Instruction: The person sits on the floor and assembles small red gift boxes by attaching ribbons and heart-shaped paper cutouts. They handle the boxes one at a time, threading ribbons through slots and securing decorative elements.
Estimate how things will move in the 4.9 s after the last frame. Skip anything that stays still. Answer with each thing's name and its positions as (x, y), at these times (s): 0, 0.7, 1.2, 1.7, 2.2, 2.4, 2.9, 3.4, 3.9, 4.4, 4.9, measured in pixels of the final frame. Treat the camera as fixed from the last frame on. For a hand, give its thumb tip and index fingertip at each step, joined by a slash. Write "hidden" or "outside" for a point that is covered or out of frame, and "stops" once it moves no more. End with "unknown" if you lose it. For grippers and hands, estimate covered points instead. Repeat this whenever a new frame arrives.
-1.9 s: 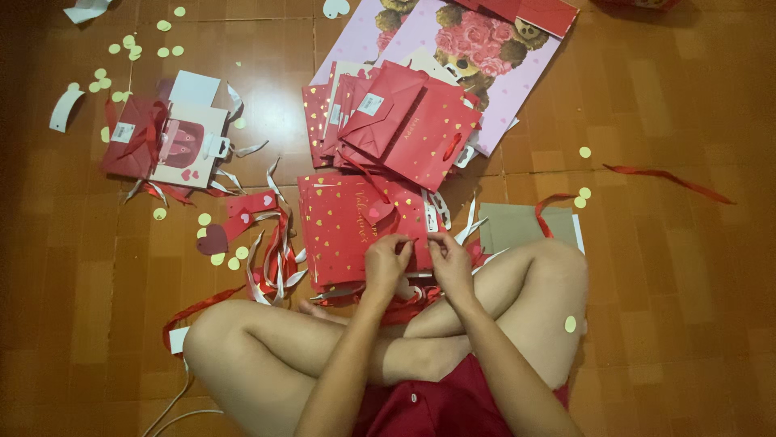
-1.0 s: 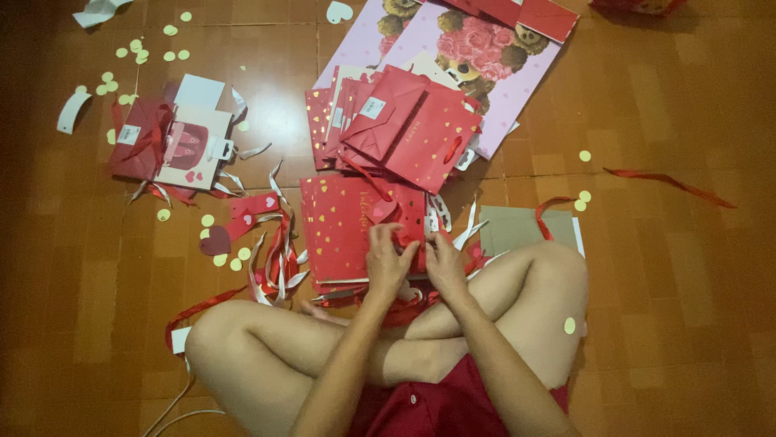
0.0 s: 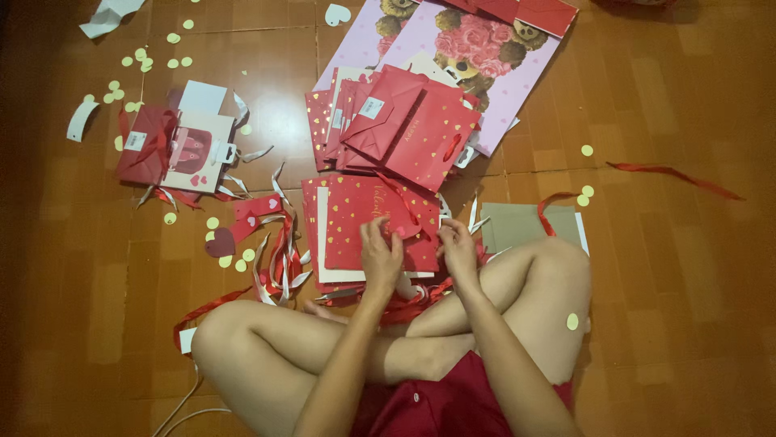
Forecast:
red gift bag with gold hearts: (378, 225) (371, 224) (366, 223) (361, 232) (360, 234) (360, 234) (361, 233) (360, 234) (358, 234) (366, 237) (371, 242)
red ribbon handle: (406, 211) (423, 219) (410, 225) (397, 230) (395, 252) (395, 256) (398, 256) (401, 254) (404, 252) (407, 250) (415, 241)
red heart-shaped paper tag: (405, 228) (409, 233) (411, 237) (397, 254) (393, 269) (394, 270) (398, 269) hidden hidden hidden (403, 264)
left hand: (395, 233)/(386, 221) (424, 231)/(417, 226) (404, 225)/(405, 220) (396, 205)/(399, 203) (393, 224)/(392, 220) (393, 228)/(398, 221) (404, 231)/(401, 226) (407, 231)/(406, 228) (406, 235)/(406, 233) (410, 239)/(407, 237) (399, 222)/(406, 225)
right hand: (443, 226)/(442, 219) (422, 239)/(426, 228) (415, 258)/(412, 250) (409, 274)/(410, 268) (428, 242)/(429, 227) (426, 241)/(428, 225) (424, 236)/(424, 219) (420, 242)/(423, 220) (424, 238)/(420, 226) (422, 239)/(423, 232) (457, 221)/(453, 221)

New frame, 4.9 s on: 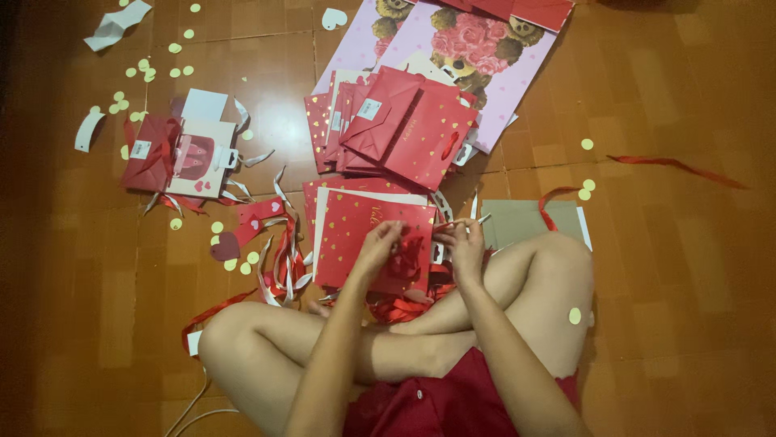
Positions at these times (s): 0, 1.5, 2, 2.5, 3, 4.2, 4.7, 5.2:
red gift bag with gold hearts: (375, 243) (389, 203) (386, 248) (358, 238) (356, 210) (359, 232) stops
red ribbon handle: (418, 240) hidden (400, 226) hidden hidden hidden hidden hidden
bunch of red and white ribbons: (401, 307) (401, 307) (401, 307) (401, 307) (401, 307) (398, 305) (397, 304) (424, 284)
left hand: (401, 222)/(409, 225) (408, 249)/(423, 216) (386, 230)/(397, 212) (393, 229)/(401, 218) (414, 235)/(381, 214) (401, 240)/(399, 236) stops
right hand: (460, 220)/(455, 220) (419, 262)/(415, 249) (419, 287)/(431, 226) (421, 263)/(414, 222) (422, 245)/(415, 224) (416, 302)/(413, 295) (413, 294)/(407, 283) (451, 262)/(450, 259)

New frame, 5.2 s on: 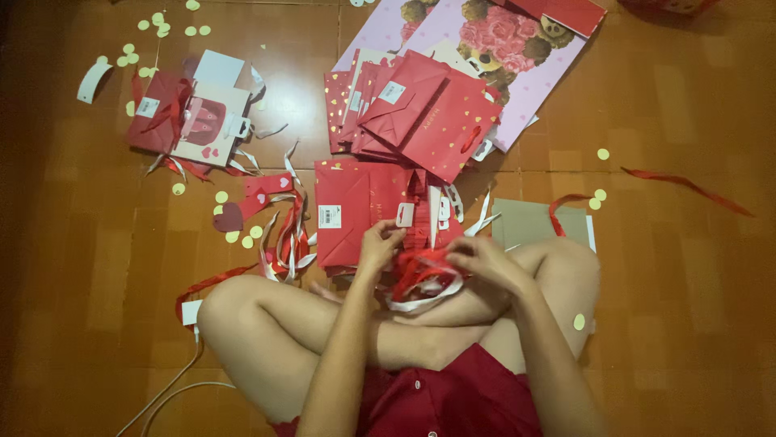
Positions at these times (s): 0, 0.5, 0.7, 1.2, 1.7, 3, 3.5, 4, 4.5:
red gift bag with gold hearts: (361, 216) (362, 217) (363, 217) (364, 216) (364, 216) (378, 214) (378, 216) (378, 217) (372, 219)
red ribbon handle: hidden (416, 256) (415, 252) (426, 242) (419, 244) (412, 221) (404, 204) (402, 214) (410, 220)
left hand: (405, 229)/(403, 222) (404, 231)/(403, 224) (405, 230)/(404, 224) (406, 230)/(406, 226) (408, 231)/(409, 228) (398, 214)/(398, 212) (368, 177)/(370, 176) (359, 178)/(365, 178) (410, 209)/(408, 203)
right hand: (452, 258)/(450, 254) (429, 252)/(427, 244) (421, 251)/(421, 245) (432, 227)/(431, 217) (419, 236)/(423, 231) (426, 235)/(422, 225) (429, 237)/(425, 216) (434, 222)/(420, 233) (424, 231)/(439, 200)

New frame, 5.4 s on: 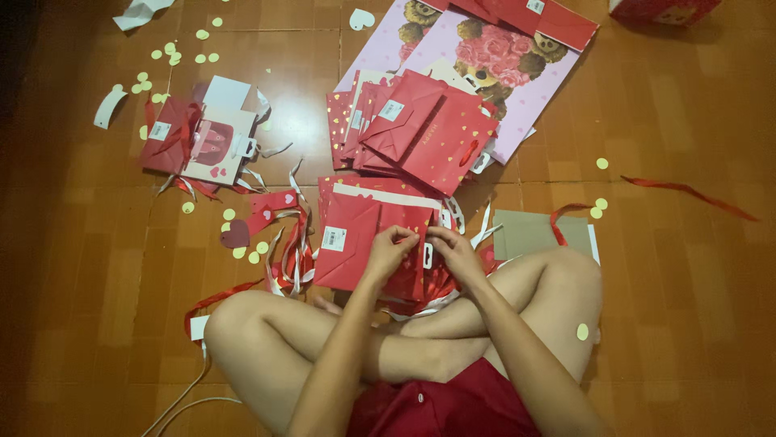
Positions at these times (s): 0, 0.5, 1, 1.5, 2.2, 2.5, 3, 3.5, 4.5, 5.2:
red gift bag with gold hearts: (373, 246) (377, 249) (377, 249) (376, 248) (364, 236) (380, 231) (382, 226) (383, 227) (424, 134) (424, 134)
red ribbon handle: (418, 245) (412, 241) (426, 245) (426, 247) (403, 232) hidden hidden hidden (472, 142) (472, 142)
left hand: (418, 235)/(416, 237) (389, 218)/(410, 229) (406, 231)/(412, 238) (423, 261)/(411, 235) (411, 246)/(397, 213) (424, 251)/(413, 210) (399, 234)/(385, 201) (402, 234)/(387, 201) (424, 254)/(418, 231) (429, 257)/(413, 235)
right hand: (430, 235)/(421, 229) (427, 237)/(427, 230) (476, 213)/(476, 211) (470, 217)/(468, 214) (427, 251)/(421, 245) (426, 231)/(418, 211) (450, 237)/(445, 207) (423, 264)/(437, 217) (467, 220)/(472, 204) (477, 223)/(490, 213)

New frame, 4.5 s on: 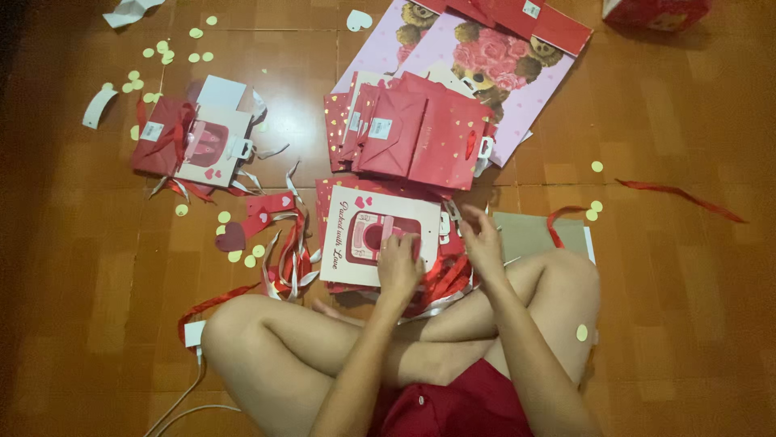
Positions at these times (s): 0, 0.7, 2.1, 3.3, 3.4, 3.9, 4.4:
white ribbon handle: (475, 243) (475, 238) (419, 252) (421, 263) (417, 263) (416, 257) (421, 254)
left hand: (421, 256)/(415, 233) (425, 258)/(409, 237) (410, 244)/(409, 244) (414, 251)/(410, 249) (409, 249)/(407, 245) (408, 245)/(405, 238) (411, 245)/(408, 237)
right hand: (463, 222)/(468, 206) (473, 225)/(486, 215) (423, 255)/(426, 251) (445, 266)/(432, 262) (439, 274)/(428, 262) (439, 268)/(434, 263) (432, 253)/(432, 242)

